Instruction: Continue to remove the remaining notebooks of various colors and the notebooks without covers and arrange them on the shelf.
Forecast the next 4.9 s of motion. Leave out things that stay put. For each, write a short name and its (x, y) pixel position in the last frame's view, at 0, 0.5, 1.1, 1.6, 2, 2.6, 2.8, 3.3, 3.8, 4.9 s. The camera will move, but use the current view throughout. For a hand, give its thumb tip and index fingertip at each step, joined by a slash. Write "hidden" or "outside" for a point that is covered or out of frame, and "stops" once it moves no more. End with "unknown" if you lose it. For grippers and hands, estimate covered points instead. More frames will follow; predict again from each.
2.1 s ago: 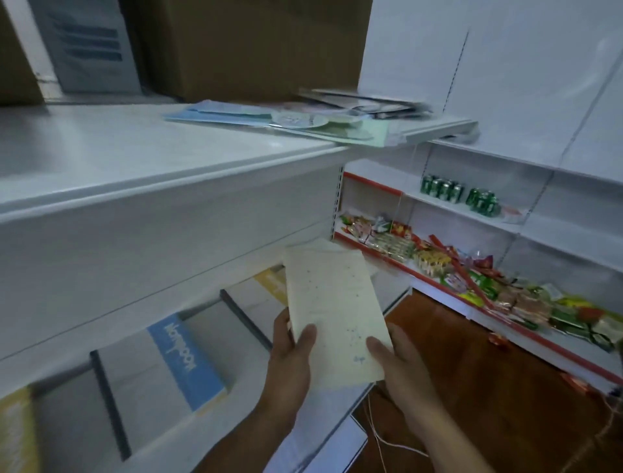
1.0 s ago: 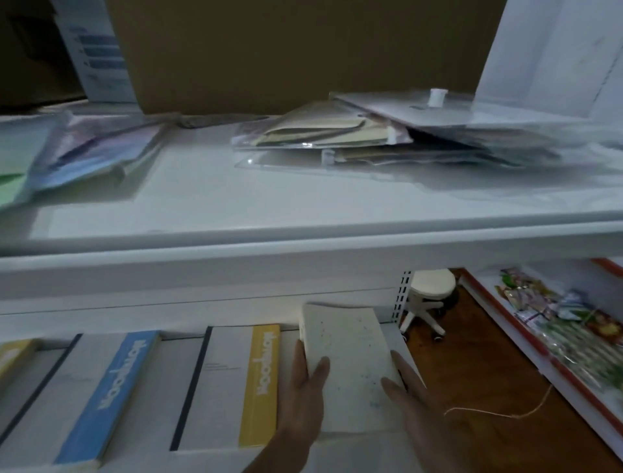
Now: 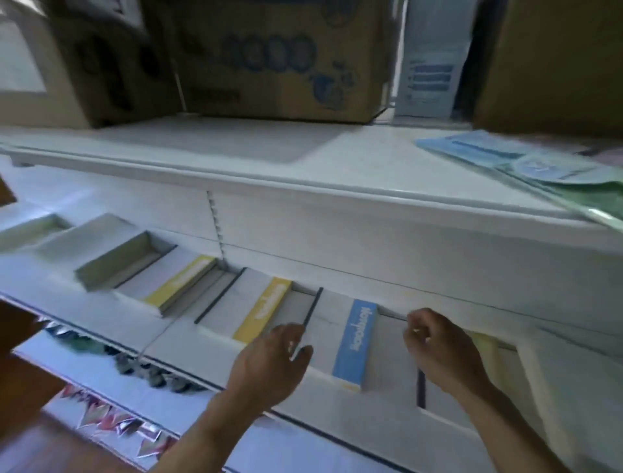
bunch of cream coverless notebooks: (19, 220) (19, 220) (19, 220) (19, 220) (19, 220) (13, 240) (13, 241) (5, 234) (36, 228) (87, 248)
left hand: (311, 341)/(308, 322) outside outside outside outside outside outside outside outside/(1, 206) (61, 233)/(73, 225)
right hand: (405, 328)/(406, 323) (59, 330)/(68, 321) outside outside outside outside outside outside (1, 225)/(23, 214) (79, 251)/(91, 240)

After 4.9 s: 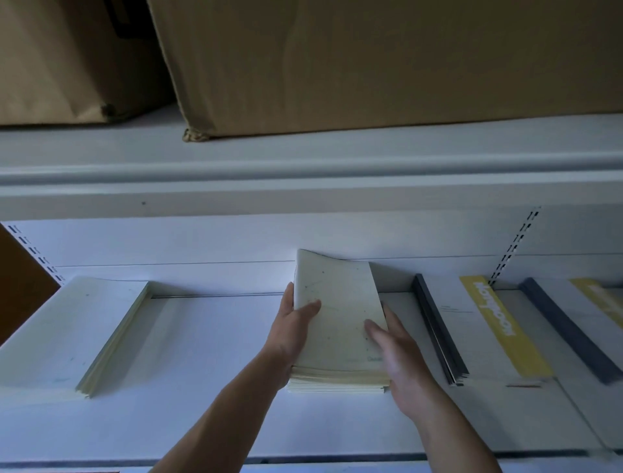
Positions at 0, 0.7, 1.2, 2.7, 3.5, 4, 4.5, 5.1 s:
bunch of cream coverless notebooks: (337, 314) (352, 311) (352, 311) (352, 311) (352, 311) (352, 311) (352, 311) hidden
bunch of cream coverless notebooks: (70, 335) (70, 335) (70, 335) (111, 336) (188, 343) (283, 365) outside outside
left hand: (317, 304)/(319, 285) (248, 302)/(245, 287) (22, 356)/(20, 326) (58, 341)/(70, 332) (140, 355)/(149, 335) (219, 423)/(226, 365) outside outside
right hand: (363, 323)/(361, 300) (342, 287)/(349, 274) (136, 360)/(145, 352) (113, 358)/(124, 343) (177, 361)/(220, 332) (305, 422)/(319, 382) outside outside

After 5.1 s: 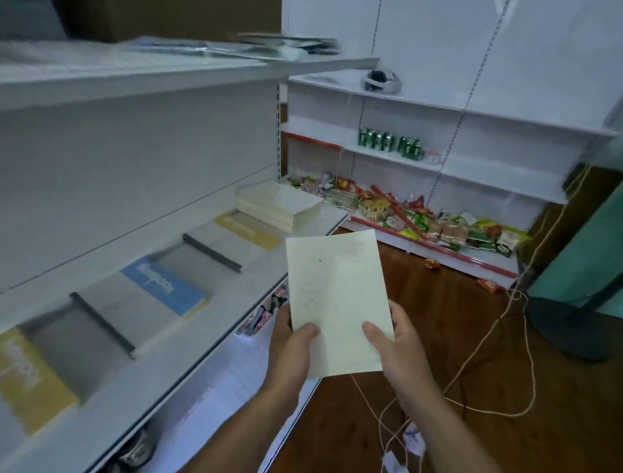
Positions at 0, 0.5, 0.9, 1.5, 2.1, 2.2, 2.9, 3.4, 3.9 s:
bunch of cream coverless notebooks: (339, 302) (318, 199) (295, 179) (285, 196) (288, 191) (288, 191) (283, 193) (286, 190) (294, 182)
left hand: (312, 325)/(306, 297) (312, 208)/(302, 199) (297, 187)/(278, 187) (280, 194)/(257, 188) (272, 186)/(249, 188) (267, 187)/(247, 187) (263, 224)/(253, 218) (285, 194)/(272, 196) (232, 214)/(224, 212)
right hand: (365, 318)/(372, 297) (338, 206)/(334, 191) (312, 181)/(304, 171) (298, 190)/(291, 180) (296, 181)/(292, 180) (291, 177)/(286, 175) (296, 188)/(296, 182) (296, 188)/(289, 188) (250, 190)/(245, 189)

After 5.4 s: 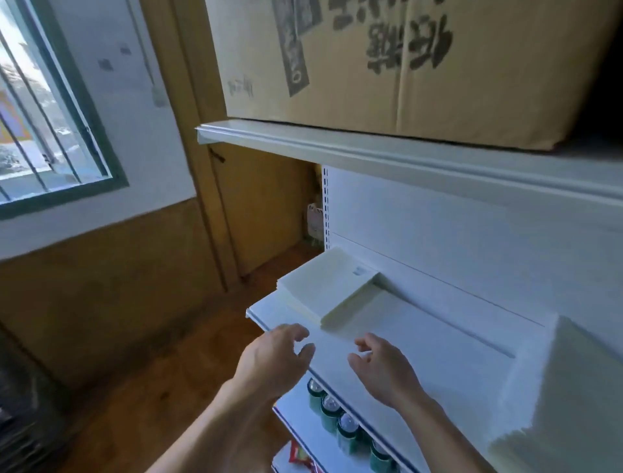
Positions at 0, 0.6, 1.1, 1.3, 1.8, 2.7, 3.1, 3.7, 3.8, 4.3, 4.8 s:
bunch of cream notebooks with a small label: (327, 281) (327, 281) (341, 293) (344, 295) (339, 295) (453, 340) (620, 405) (591, 420) (592, 421) (615, 424) (615, 424)
left hand: (314, 334)/(311, 321) (308, 287)/(307, 283) (310, 282)/(315, 267) (319, 287)/(319, 269) (318, 282)/(320, 272) (404, 314)/(414, 303) (548, 384)/(559, 353) (573, 391)/(582, 369) (573, 394)/(573, 366) (519, 361)/(510, 340) (358, 301)/(360, 289)
right hand: (352, 350)/(354, 339) (344, 305)/(341, 315) (347, 314)/(345, 307) (350, 316)/(353, 308) (341, 319)/(344, 305) (468, 363)/(491, 340) outside outside outside outside (406, 318)/(405, 321)

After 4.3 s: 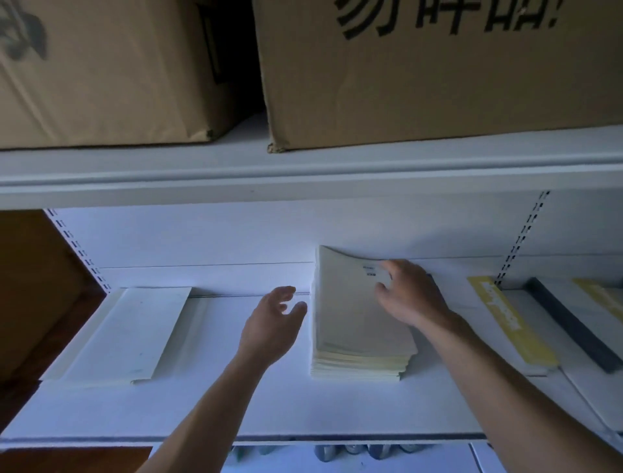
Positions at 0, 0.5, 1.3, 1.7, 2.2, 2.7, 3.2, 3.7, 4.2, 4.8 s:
bunch of cream coverless notebooks: (131, 334) (131, 334) (180, 336) (183, 324) (353, 307) outside outside outside outside outside
left hand: (303, 300)/(295, 286) (160, 332)/(160, 317) (128, 356)/(117, 323) (123, 324)/(131, 317) (293, 328)/(295, 288) outside outside outside outside outside
right hand: (378, 280)/(382, 265) (218, 317)/(219, 319) (170, 341)/(180, 334) (172, 330)/(169, 317) (360, 347)/(381, 308) outside outside outside outside outside

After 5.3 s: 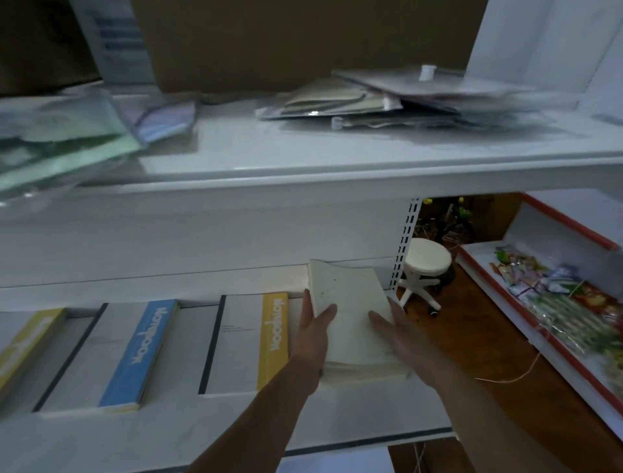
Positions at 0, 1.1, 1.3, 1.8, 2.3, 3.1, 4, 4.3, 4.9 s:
left hand: (337, 305)/(316, 285) outside outside outside outside outside outside outside outside
right hand: (369, 309)/(372, 295) outside outside outside outside outside outside outside outside

